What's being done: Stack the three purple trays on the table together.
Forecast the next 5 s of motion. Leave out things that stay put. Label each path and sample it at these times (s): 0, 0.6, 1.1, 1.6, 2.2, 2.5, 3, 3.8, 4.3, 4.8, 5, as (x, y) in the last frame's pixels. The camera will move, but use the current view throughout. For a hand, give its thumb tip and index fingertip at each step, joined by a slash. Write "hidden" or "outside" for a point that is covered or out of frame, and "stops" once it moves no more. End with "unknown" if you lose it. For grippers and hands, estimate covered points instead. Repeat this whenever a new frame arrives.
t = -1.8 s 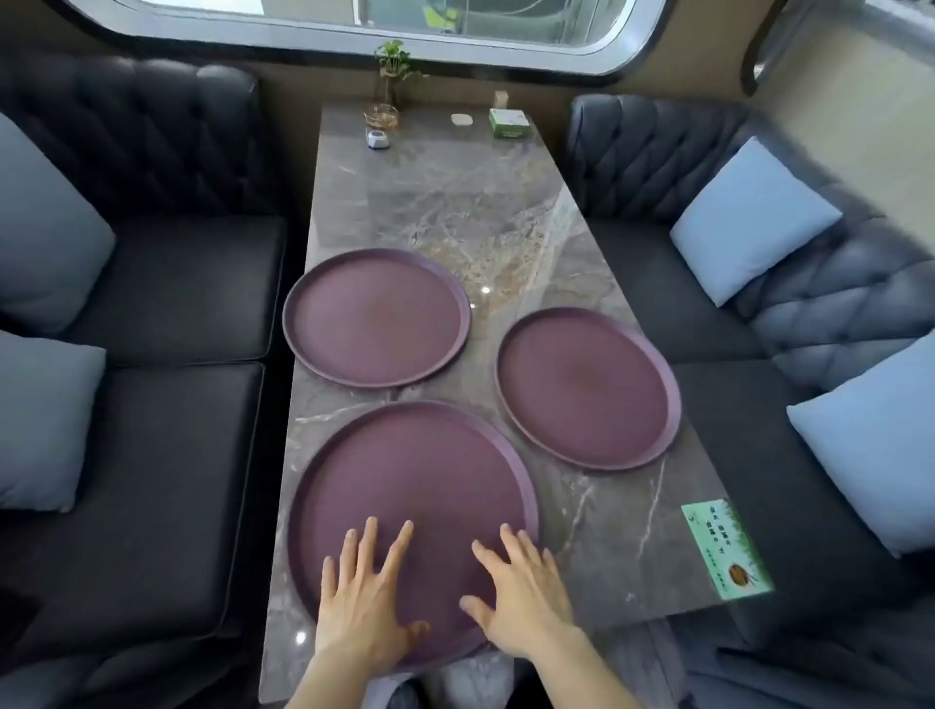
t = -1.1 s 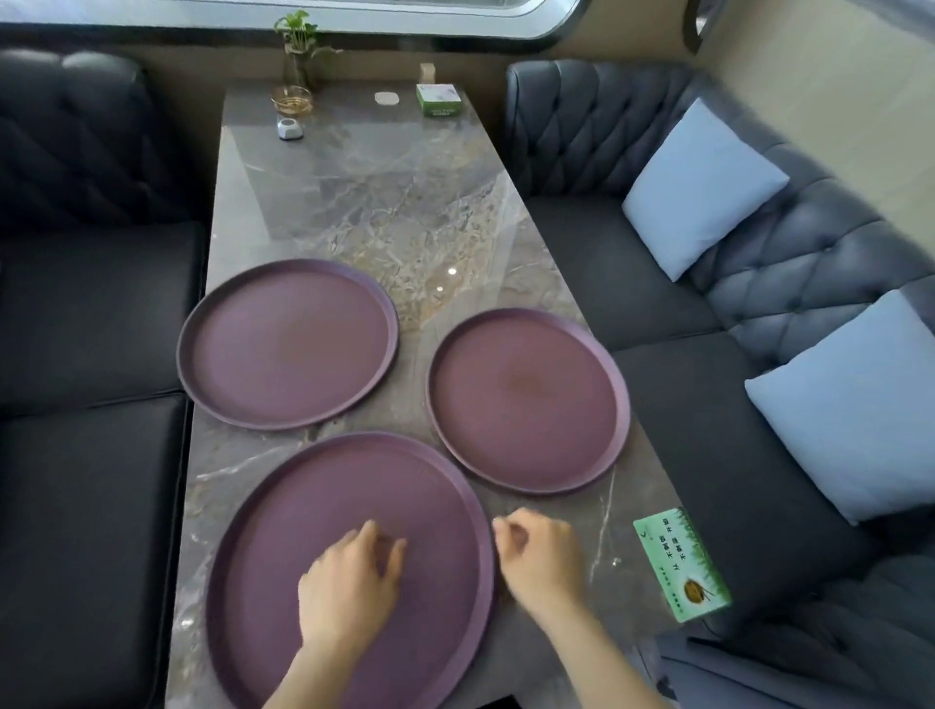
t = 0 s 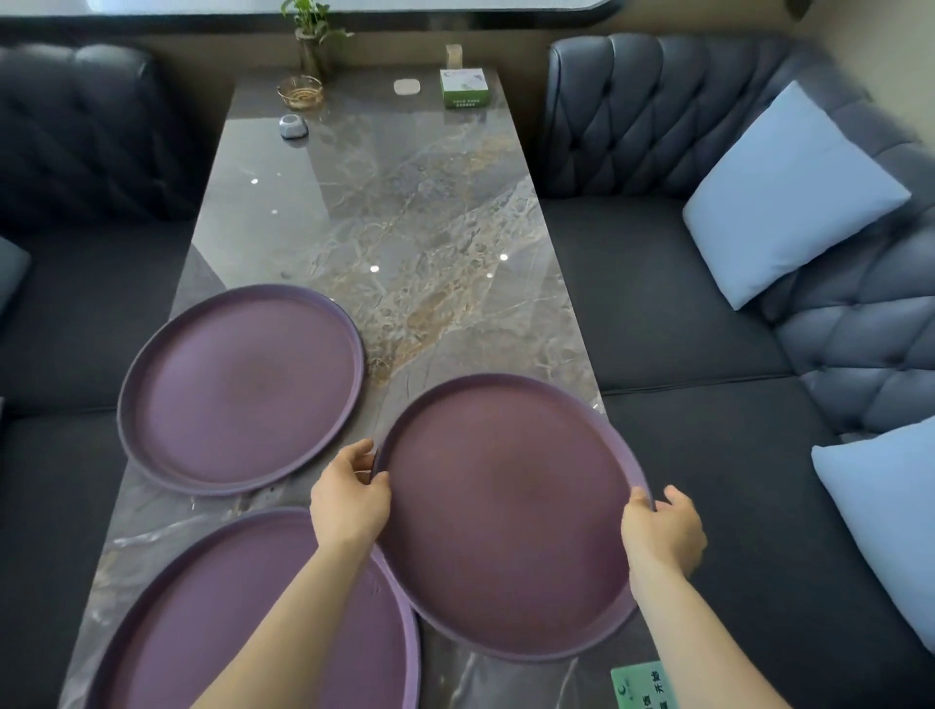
round purple tray: (511, 515) (340, 640) (317, 658) (336, 652) (347, 644) (353, 637) (356, 625) (356, 625) (356, 625) hidden hidden
round purple tray: (241, 389) (241, 389) (241, 389) (241, 389) (241, 389) (241, 389) (241, 389) (240, 399) (214, 507) (217, 700) outside
left hand: (382, 476)/(369, 445) (102, 649)/(116, 602) outside/(70, 664) (91, 707)/(81, 661) outside/(88, 662) (69, 707)/(64, 652) (70, 492)/(72, 487) (111, 454)/(85, 418) (12, 577)/(16, 507) outside/(22, 664) outside/(33, 687)
right hand: (640, 491)/(667, 489) (455, 656)/(462, 637) outside/(400, 682) outside/(418, 675) outside/(420, 672) (393, 706)/(424, 674) (338, 471)/(359, 461) (321, 344)/(359, 323) (351, 475)/(368, 455) (381, 688)/(371, 668) (393, 705)/(392, 682)

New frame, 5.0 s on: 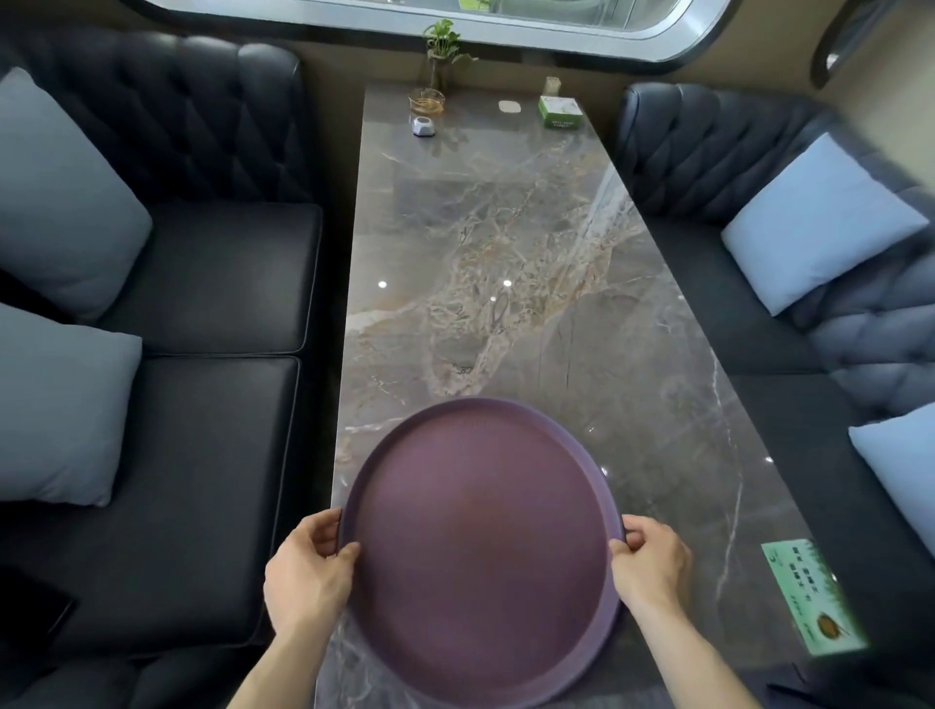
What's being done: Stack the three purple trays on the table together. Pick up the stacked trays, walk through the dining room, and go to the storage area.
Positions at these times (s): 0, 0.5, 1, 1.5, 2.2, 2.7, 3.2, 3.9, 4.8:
round purple tray: (479, 553) (491, 563) (490, 554) (489, 552) (489, 552) (459, 472) (364, 203) (552, 154) hidden
round purple tray: hidden hidden hidden hidden hidden (459, 484) (367, 234) (548, 196) hidden
left hand: (359, 545)/(344, 512) (367, 547)/(358, 516) (368, 539)/(362, 509) (369, 537)/(361, 509) (383, 528)/(357, 519) (329, 433)/(290, 412) (18, 99)/outside outside outside
right hand: (619, 547)/(615, 531) (627, 564)/(624, 542) (622, 552)/(620, 533) (621, 554)/(623, 530) (605, 537)/(622, 554) (577, 422)/(612, 406) (584, 106)/(687, 17) outside unknown

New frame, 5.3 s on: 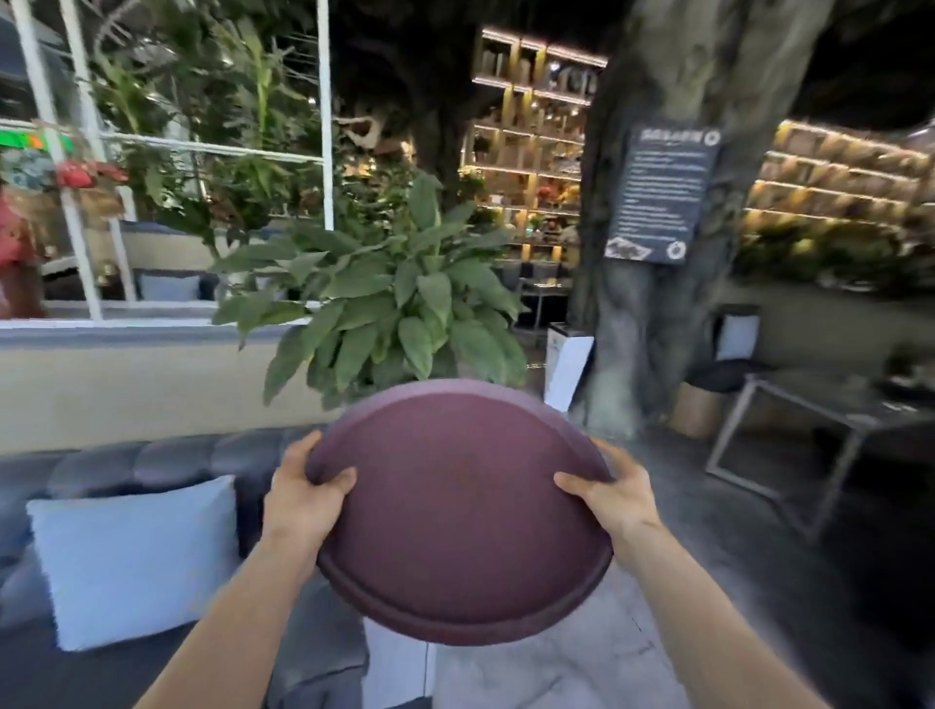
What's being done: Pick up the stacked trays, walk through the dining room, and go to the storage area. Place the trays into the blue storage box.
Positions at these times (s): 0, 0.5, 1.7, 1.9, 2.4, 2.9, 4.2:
round purple tray: (460, 506) (776, 636) outside outside outside outside outside
round purple tray: (460, 519) (773, 650) hidden hidden hidden hidden hidden
left hand: (353, 473)/(321, 437) (655, 528)/(631, 479) outside outside outside outside outside
right hand: (551, 481)/(580, 446) outside outside outside outside outside outside

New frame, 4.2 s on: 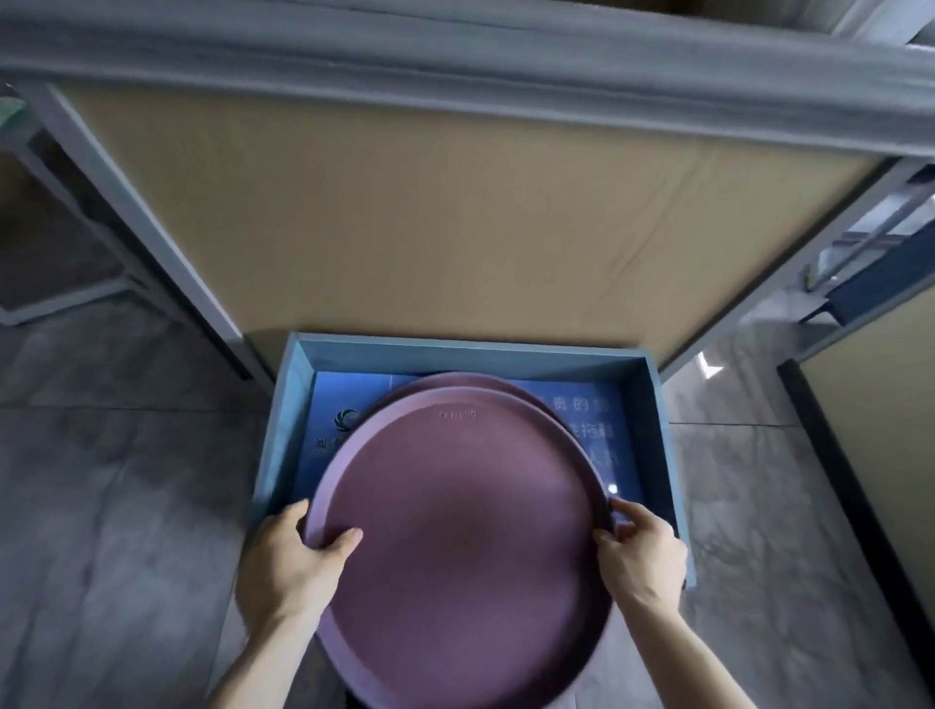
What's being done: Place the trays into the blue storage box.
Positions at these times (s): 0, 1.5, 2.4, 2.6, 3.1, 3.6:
round purple tray: (460, 547) (463, 515) stops
left hand: (361, 529)/(324, 518) (368, 494)/(338, 478) (369, 497)/(332, 478) (369, 498)/(335, 482) (378, 501)/(338, 425) (457, 580)/(428, 460)
right hand: (602, 541)/(602, 506) (598, 495)/(592, 467) (604, 499)/(591, 485) (603, 498)/(591, 483) (603, 496)/(596, 478) (475, 546)/(506, 460)

